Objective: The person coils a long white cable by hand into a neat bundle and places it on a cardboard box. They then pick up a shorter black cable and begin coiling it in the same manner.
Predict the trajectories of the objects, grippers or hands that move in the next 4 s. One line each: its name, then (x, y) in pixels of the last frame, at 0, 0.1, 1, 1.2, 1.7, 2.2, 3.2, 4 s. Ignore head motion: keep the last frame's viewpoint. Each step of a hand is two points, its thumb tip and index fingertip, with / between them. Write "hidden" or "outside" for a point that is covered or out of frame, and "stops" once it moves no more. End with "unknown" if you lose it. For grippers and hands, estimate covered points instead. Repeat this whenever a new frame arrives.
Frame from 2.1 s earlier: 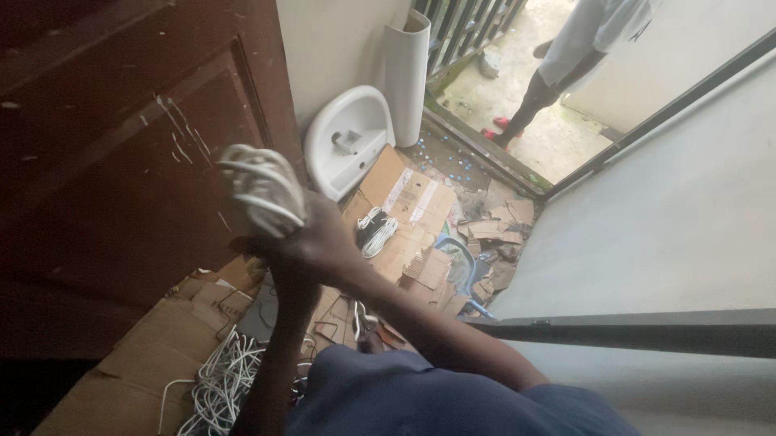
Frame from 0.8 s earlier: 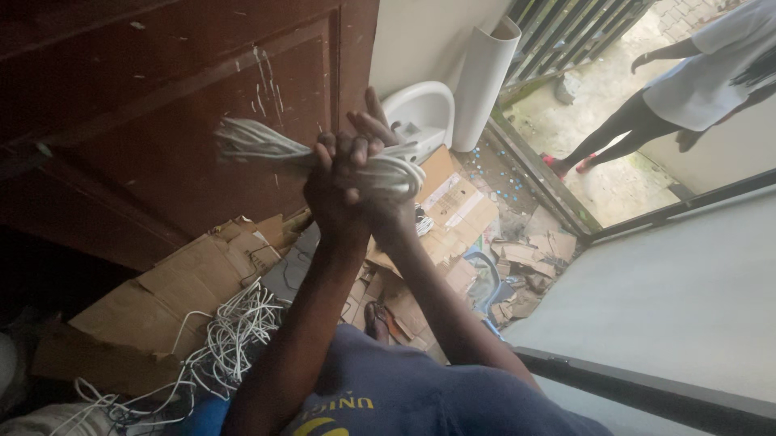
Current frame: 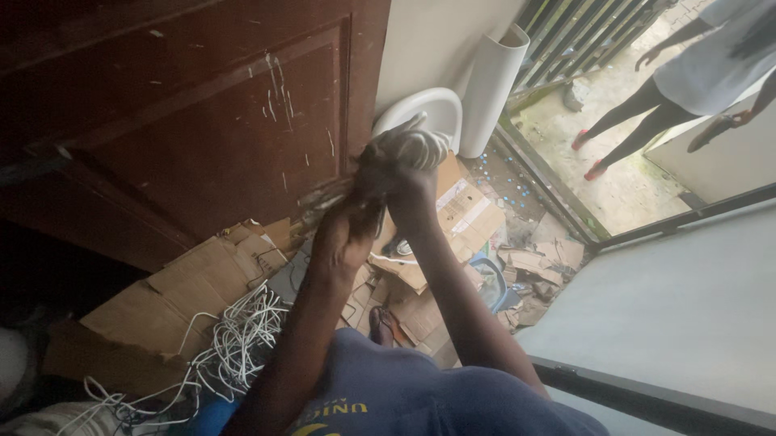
coiled white cable bundle: (376, 176) (380, 178) (360, 170) (321, 156) (295, 170) (335, 204) (357, 195) (348, 208)
left hand: (366, 186)/(369, 172) (363, 206)/(363, 196) (379, 175)/(365, 163) (357, 177)/(342, 155) (319, 150)/(307, 151) (357, 217)/(361, 189) (371, 208)/(356, 190) (354, 175)/(349, 169)
right hand: (386, 162)/(388, 144) (392, 157)/(396, 139) (357, 189)/(372, 129) (351, 239)/(358, 178) (346, 216)/(355, 192) (376, 225)/(376, 212) (403, 186)/(406, 198) (368, 197)/(373, 214)

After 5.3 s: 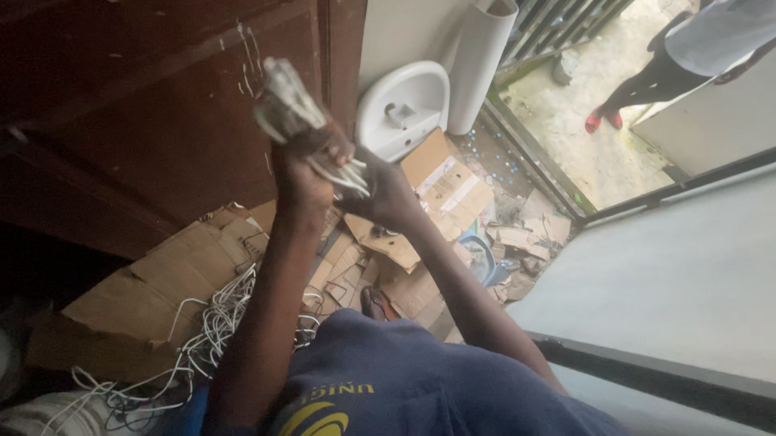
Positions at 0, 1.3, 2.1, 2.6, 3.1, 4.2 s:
coiled white cable bundle: (320, 145) (353, 238) (366, 230) (358, 180) (358, 199) (357, 236)
left hand: (334, 133)/(317, 108) (383, 234)/(371, 229) (374, 246)/(354, 243) (371, 192)/(357, 187) (368, 231)/(354, 218) (355, 213)/(349, 208)
right hand: (339, 206)/(344, 170) (391, 240)/(389, 230) (421, 200)/(411, 176) (383, 185)/(380, 180) (334, 202)/(331, 196) (349, 254)/(343, 254)

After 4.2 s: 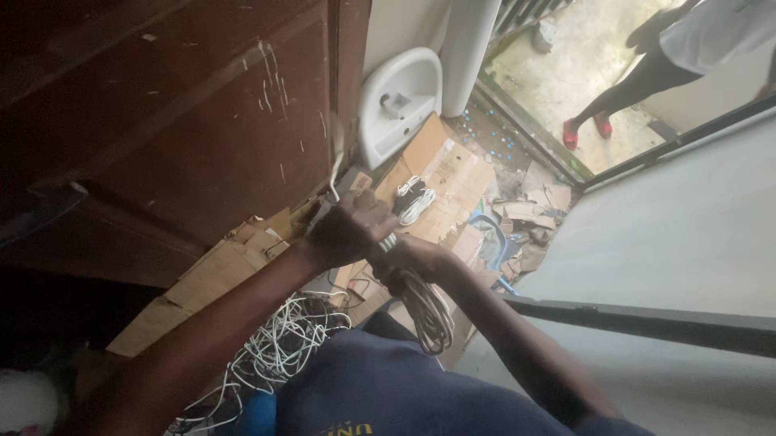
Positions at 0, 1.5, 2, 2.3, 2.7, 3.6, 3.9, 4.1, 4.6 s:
coiled white cable bundle: (390, 248) (454, 197) (455, 199) (434, 174) (448, 145) (431, 154) (438, 176) (443, 185) (430, 160)
left hand: (387, 227)/(380, 223) (410, 159)/(403, 161) (391, 146)/(391, 162) (402, 178)/(406, 186) (406, 188)/(402, 193) (430, 203)/(406, 149) (423, 232)/(426, 218) (425, 234)/(428, 223) (408, 210)/(405, 199)
right hand: (383, 267)/(376, 267) (428, 206)/(438, 208) (432, 215)/(444, 213) (418, 174)/(421, 176) (435, 129)/(422, 133) (406, 157)/(403, 152) (473, 153)/(438, 110) (491, 149)/(457, 96) (446, 103)/(438, 98)

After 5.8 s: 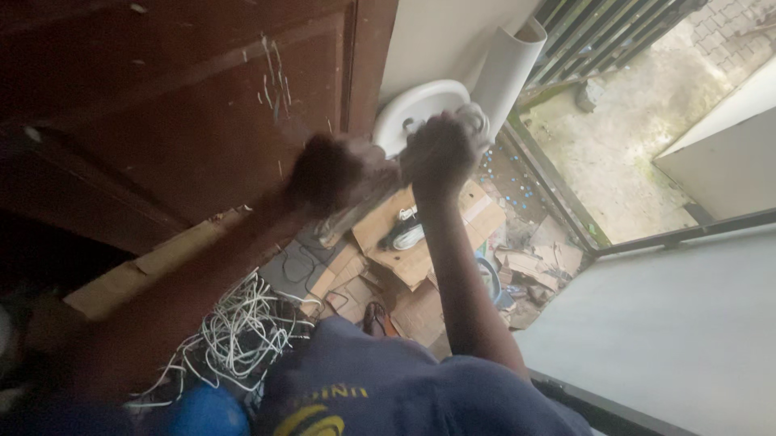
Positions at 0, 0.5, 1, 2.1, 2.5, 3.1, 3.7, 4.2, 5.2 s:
coiled white cable bundle: (394, 173) (371, 156) (356, 158) (338, 214) (341, 222) (335, 233) (365, 213) (328, 232) (361, 196)
left hand: (364, 146)/(358, 169) (354, 184)/(355, 180) (342, 172)/(328, 158) (338, 200)/(336, 193) (340, 197)/(336, 200) (332, 172)/(339, 190) (365, 200)/(368, 218) (276, 205)/(283, 215) (315, 190)/(317, 185)
right hand: (437, 126)/(428, 130) (446, 110)/(440, 118) (446, 139)/(429, 139) (336, 251)/(340, 208) (330, 253)/(340, 213) (343, 265)/(342, 226) (372, 227)/(386, 228) (333, 254)/(335, 247) (378, 194)/(361, 233)

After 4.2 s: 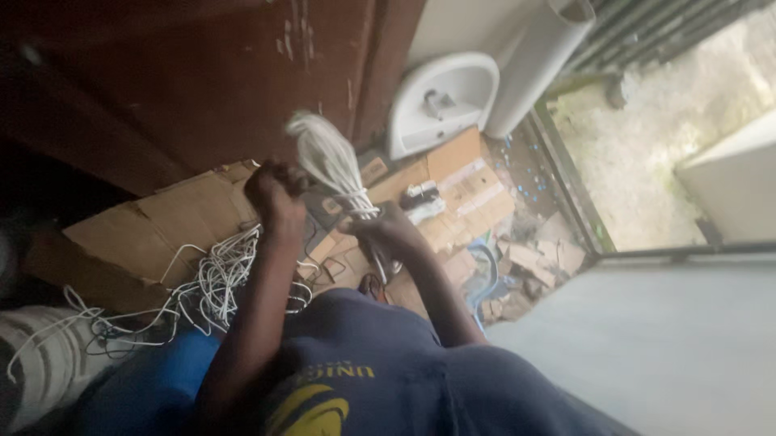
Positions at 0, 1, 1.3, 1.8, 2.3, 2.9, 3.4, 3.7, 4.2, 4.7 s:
coiled white cable bundle: (353, 197) (398, 167) (397, 171) (403, 173) (394, 181) (389, 179) (397, 176) (397, 174) (395, 177) (388, 176)
left hand: (303, 160)/(309, 171) (354, 151)/(356, 146) (360, 159)/(363, 173) (371, 162)/(369, 166) (377, 161)/(374, 160) (364, 160)/(362, 159) (359, 167)/(359, 172) (359, 161)/(363, 171) (355, 144)/(359, 148) (356, 154)/(351, 154)
right hand: (356, 221)/(357, 213) (414, 167)/(389, 204) (410, 174)/(388, 194) (415, 178)/(391, 196) (404, 184)/(382, 207) (399, 181)/(381, 196) (410, 177)/(390, 206) (408, 177)/(388, 204) (403, 179)/(382, 197) (393, 181)/(383, 185)

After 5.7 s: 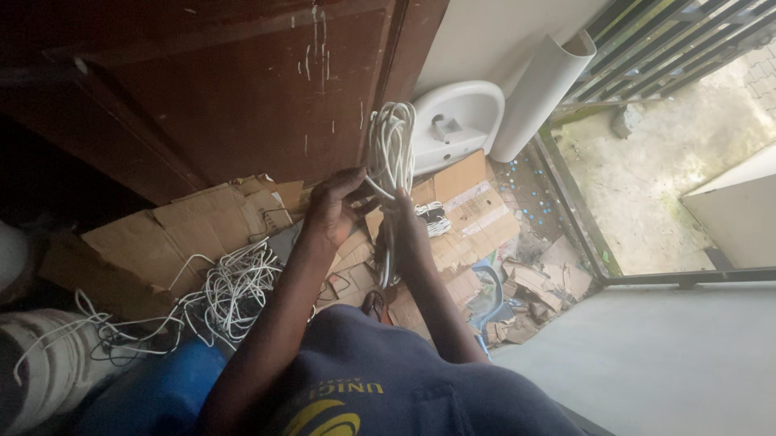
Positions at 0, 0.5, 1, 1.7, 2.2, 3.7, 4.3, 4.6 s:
coiled white cable bundle: (388, 194) (375, 202) (374, 202) (378, 199) (376, 195) (369, 224) (352, 218) (346, 229)
left hand: (361, 171)/(364, 175) (356, 175)/(347, 175) (355, 191)/(348, 183) (364, 197)/(366, 192) (339, 192)/(342, 196) (314, 138)/(306, 140) (320, 170)/(324, 164) (269, 178)/(285, 186)
right hand: (405, 193)/(380, 213) (390, 197)/(366, 220) (385, 199)/(364, 228) (393, 192)/(369, 209) (370, 192)/(375, 214) (382, 208)/(366, 244) (367, 210)/(352, 242) (349, 232)/(338, 243)

